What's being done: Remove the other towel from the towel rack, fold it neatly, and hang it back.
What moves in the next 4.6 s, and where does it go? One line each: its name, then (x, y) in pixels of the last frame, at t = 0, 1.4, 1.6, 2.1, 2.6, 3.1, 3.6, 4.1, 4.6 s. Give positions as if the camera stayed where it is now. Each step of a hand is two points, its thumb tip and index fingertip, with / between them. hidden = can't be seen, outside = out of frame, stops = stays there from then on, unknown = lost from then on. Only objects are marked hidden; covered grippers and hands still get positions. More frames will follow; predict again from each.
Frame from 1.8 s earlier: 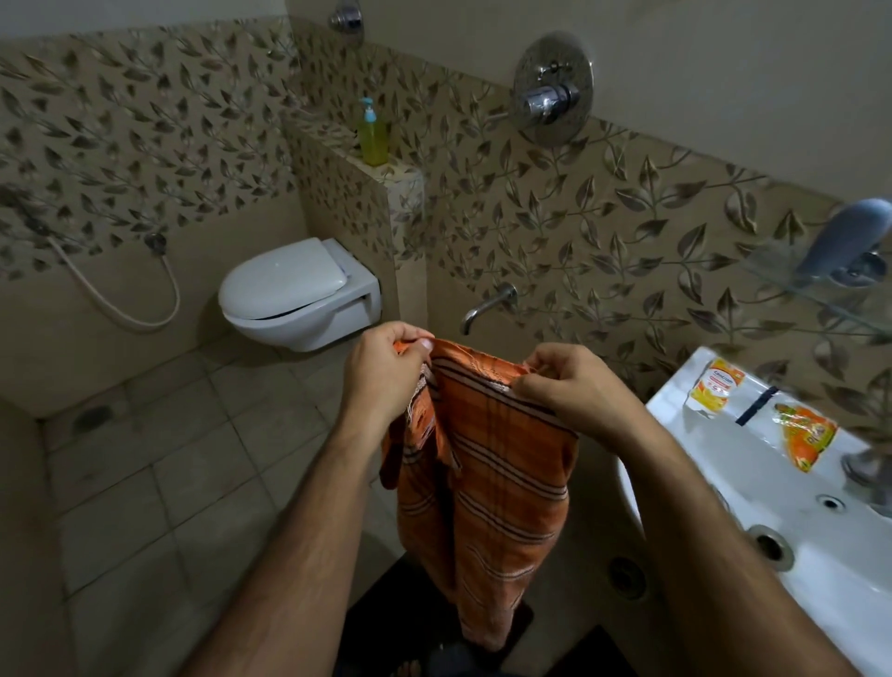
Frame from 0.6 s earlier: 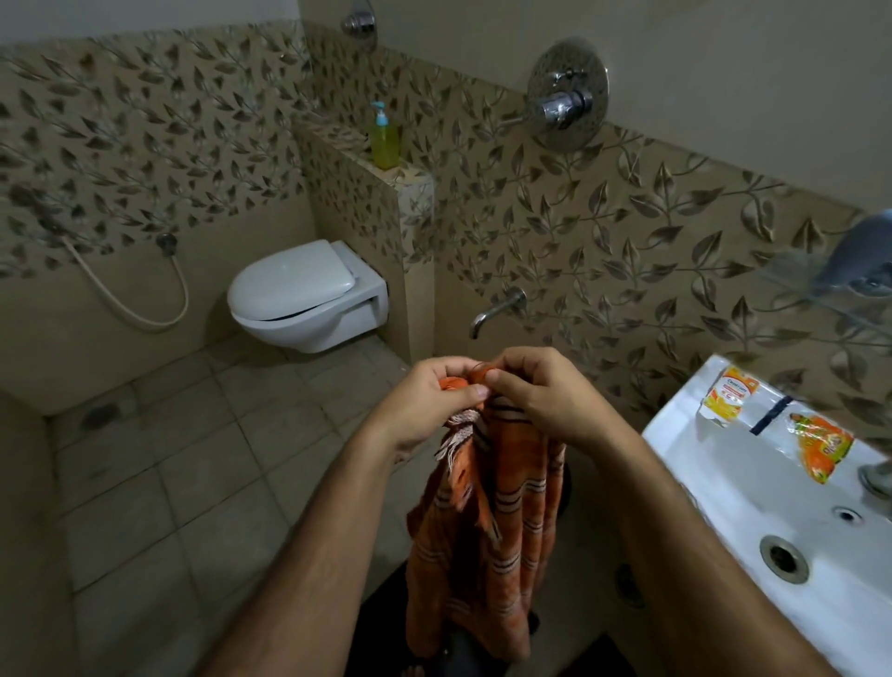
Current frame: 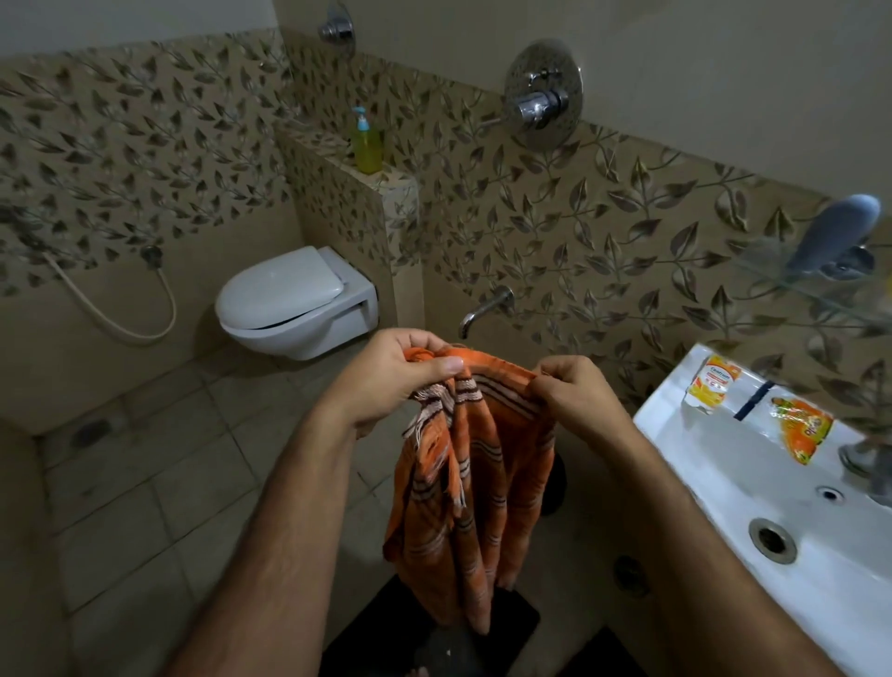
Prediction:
orange plaid towel: (470, 482) (473, 478) (466, 467) (465, 467) (492, 503) (450, 468) (470, 444) (496, 490) (526, 519)
left hand: (461, 365)/(459, 363) (447, 354)/(445, 357) (455, 348)/(453, 351) (435, 372)/(434, 360) (478, 377)/(476, 375) (457, 355)/(457, 351) (422, 334)/(423, 335) (467, 390)/(473, 369) (500, 379)/(500, 377)
right hand: (537, 384)/(539, 403) (535, 401)/(532, 412) (549, 392)/(554, 406) (496, 362)/(486, 374) (497, 386)/(506, 389) (509, 408)/(542, 397) (509, 375)/(551, 375) (505, 361)/(512, 370) (520, 419)/(542, 435)

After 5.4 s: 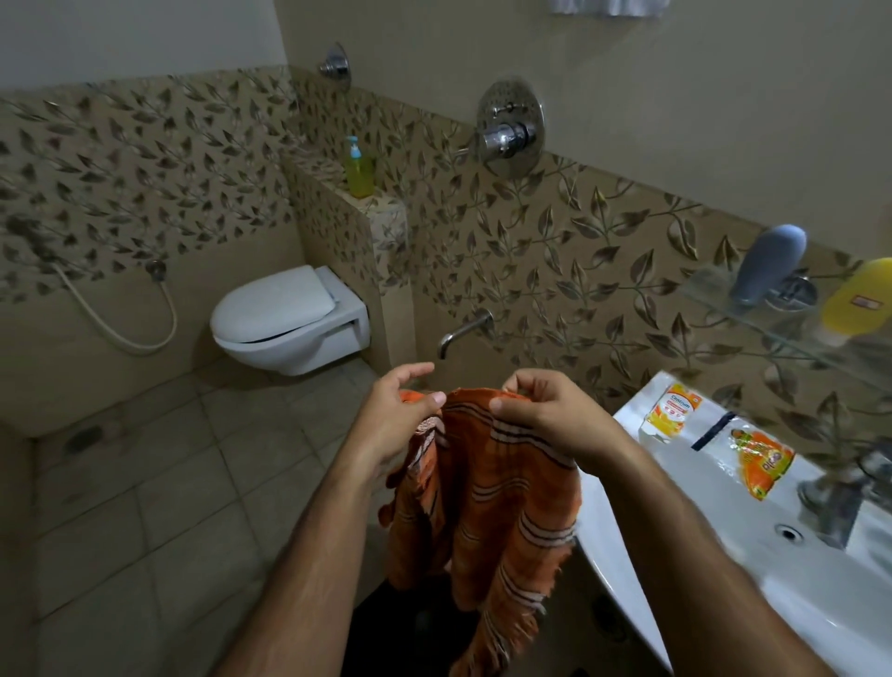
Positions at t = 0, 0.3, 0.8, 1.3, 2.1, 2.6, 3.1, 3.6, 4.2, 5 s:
orange plaid towel: (484, 510) (495, 528) (512, 542) (484, 557) (395, 535) (360, 532) (351, 517) (361, 525) (365, 494) (345, 465)
left hand: (444, 393)/(440, 365) (477, 418)/(485, 413) (463, 405)/(474, 404) (449, 405)/(461, 405) (428, 414)/(430, 414) (387, 400)/(395, 375) (377, 398)/(382, 400) (384, 381)/(401, 403) (386, 359)/(389, 370) (372, 312)/(373, 321)
right hand: (487, 403)/(503, 413) (481, 411)/(492, 420) (525, 468)/(522, 435) (518, 453)/(488, 433) (413, 411)/(427, 424) (395, 418)/(398, 425) (381, 406)/(382, 417) (397, 390)/(400, 404) (381, 404)/(398, 374) (340, 404)/(359, 386)

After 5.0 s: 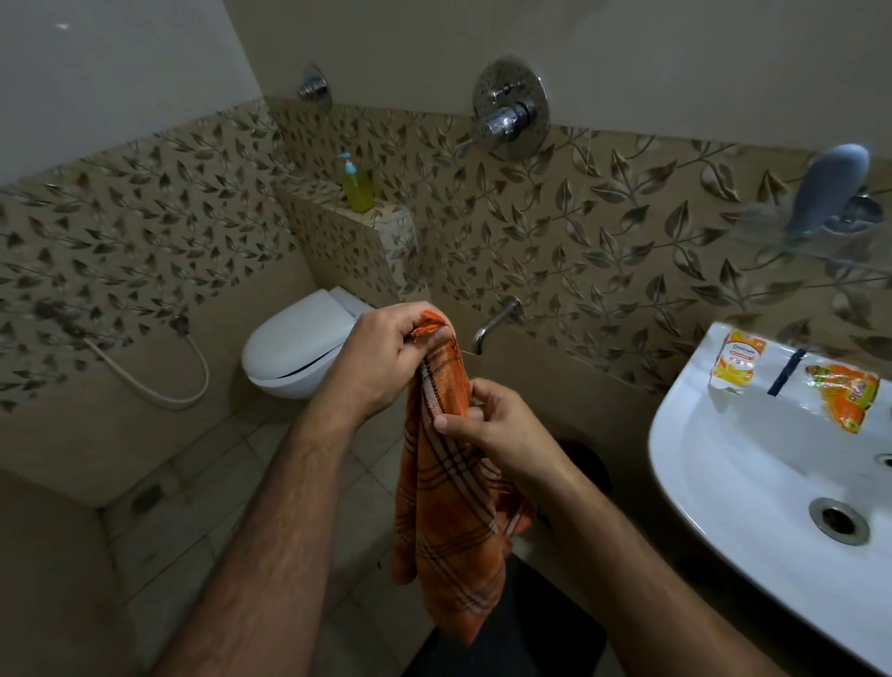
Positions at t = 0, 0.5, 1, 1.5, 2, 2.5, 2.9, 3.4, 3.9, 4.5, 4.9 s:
orange plaid towel: (453, 482) (469, 480) (475, 468) (464, 482) (494, 500) (488, 504) (488, 502) (494, 521) (486, 514) (468, 463) (476, 485)
left hand: (448, 324)/(447, 333) (439, 312)/(437, 318) (431, 306)/(431, 314) (376, 310)/(380, 318) (377, 362)/(381, 380) (380, 378)/(384, 396) (448, 393)/(433, 356) (475, 403)/(486, 363) (446, 352)/(463, 342) (396, 323)/(412, 311) (412, 323)/(429, 312)
right hand: (433, 422)/(441, 400) (454, 419)/(463, 422) (485, 425)/(494, 433) (497, 409)/(500, 421) (504, 391)/(512, 406) (511, 388)/(520, 408) (493, 371)/(501, 389) (474, 396)/(486, 409) (470, 430)/(480, 415) (479, 421)/(494, 412) (480, 438)/(495, 418)

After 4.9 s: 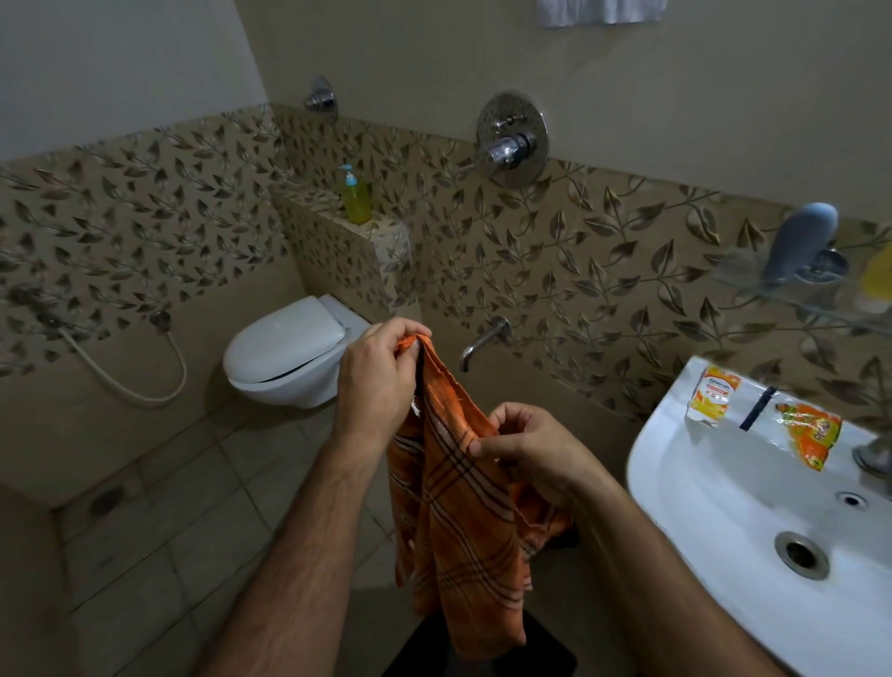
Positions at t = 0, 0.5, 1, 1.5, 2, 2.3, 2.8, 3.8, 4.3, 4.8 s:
orange plaid towel: (463, 503) (463, 498) (452, 469) (444, 475) (443, 479) (444, 488) (467, 502) (480, 540) (472, 510) (476, 495)
left hand: (411, 339)/(428, 330) (418, 343)/(435, 334) (419, 331)/(438, 321) (412, 318)/(431, 309) (393, 320)/(412, 311) (378, 341)/(395, 333) (368, 369)/(381, 366) (484, 418)/(487, 416) (428, 366)/(438, 360) (404, 355)/(411, 348)
right hand: (470, 455)/(485, 436) (472, 440)/(475, 436) (458, 448)/(482, 416) (458, 463)/(465, 434) (466, 472)/(464, 434) (481, 469)/(467, 461) (520, 416)/(511, 426) (504, 419)/(506, 431) (495, 470)/(500, 460) (527, 434)/(518, 441)

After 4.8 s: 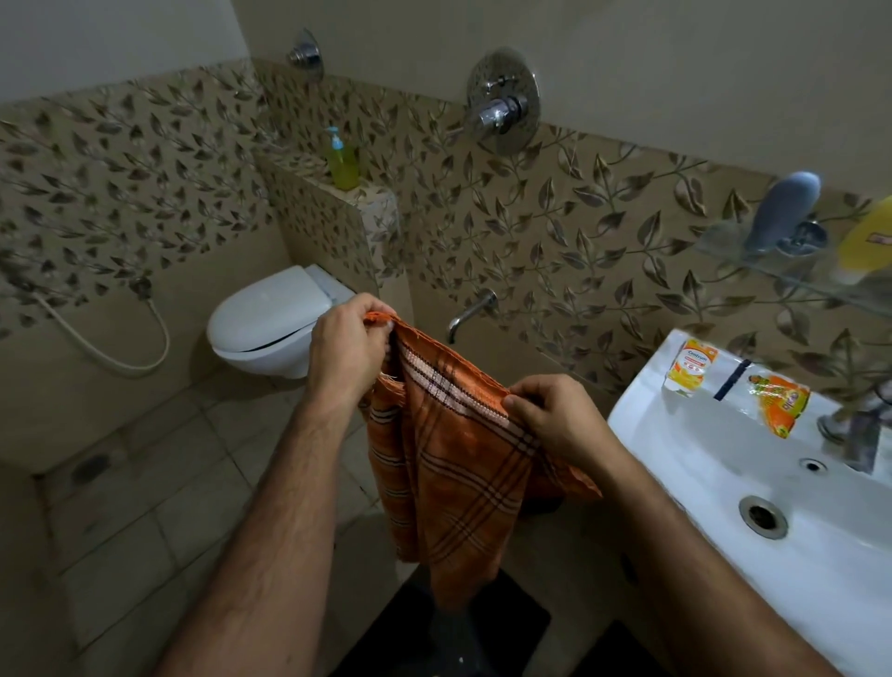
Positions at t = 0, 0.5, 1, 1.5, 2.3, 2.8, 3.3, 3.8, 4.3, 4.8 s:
orange plaid towel: (453, 454) (474, 476) (489, 490) (462, 493) (448, 449) (459, 452) (454, 450) (468, 467) (463, 498) (450, 448)
left hand: (384, 316)/(392, 309) (396, 368)/(403, 368) (447, 408)/(437, 359) (462, 395)/(468, 390) (402, 341)/(410, 334) (396, 343)/(404, 337) (385, 340)/(394, 336) (392, 356)/(387, 329) (401, 377)/(404, 383) (446, 353)/(450, 353)
right hand: (505, 396)/(496, 403) (517, 374)/(536, 396) (496, 364)/(508, 381) (478, 395)/(490, 403) (535, 409)/(534, 413) (536, 387)/(536, 385) (528, 389)/(529, 393) (506, 373)/(485, 373) (508, 372)/(499, 366) (480, 359)/(479, 365)

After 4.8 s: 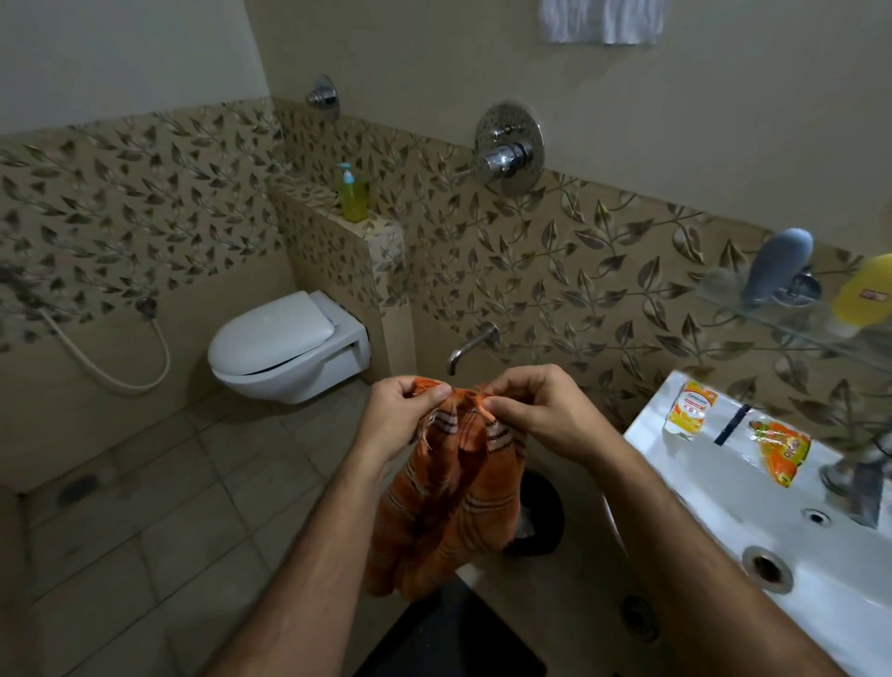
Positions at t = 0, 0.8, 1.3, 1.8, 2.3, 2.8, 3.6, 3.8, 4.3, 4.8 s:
orange plaid towel: (449, 489) (500, 536) (459, 474) (445, 427) (447, 444) (436, 447) (443, 420) (452, 408) (441, 419) (483, 391)
left hand: (448, 390)/(452, 391) (482, 385)/(488, 388) (430, 335)/(439, 341) (368, 282)/(379, 298) (320, 295)/(331, 300) (280, 318)/(290, 319) (281, 291)/(286, 297) (271, 286)/(276, 294) (297, 281)/(314, 284) (369, 377)/(422, 382)
right hand: (482, 400)/(481, 405) (482, 386)/(491, 401) (499, 437)/(505, 434) (508, 428)/(525, 429) (570, 398)/(570, 395) (568, 365)/(586, 375) (576, 302)/(569, 307) (574, 273)/(562, 281) (545, 296)/(528, 290) (501, 235)/(492, 239)

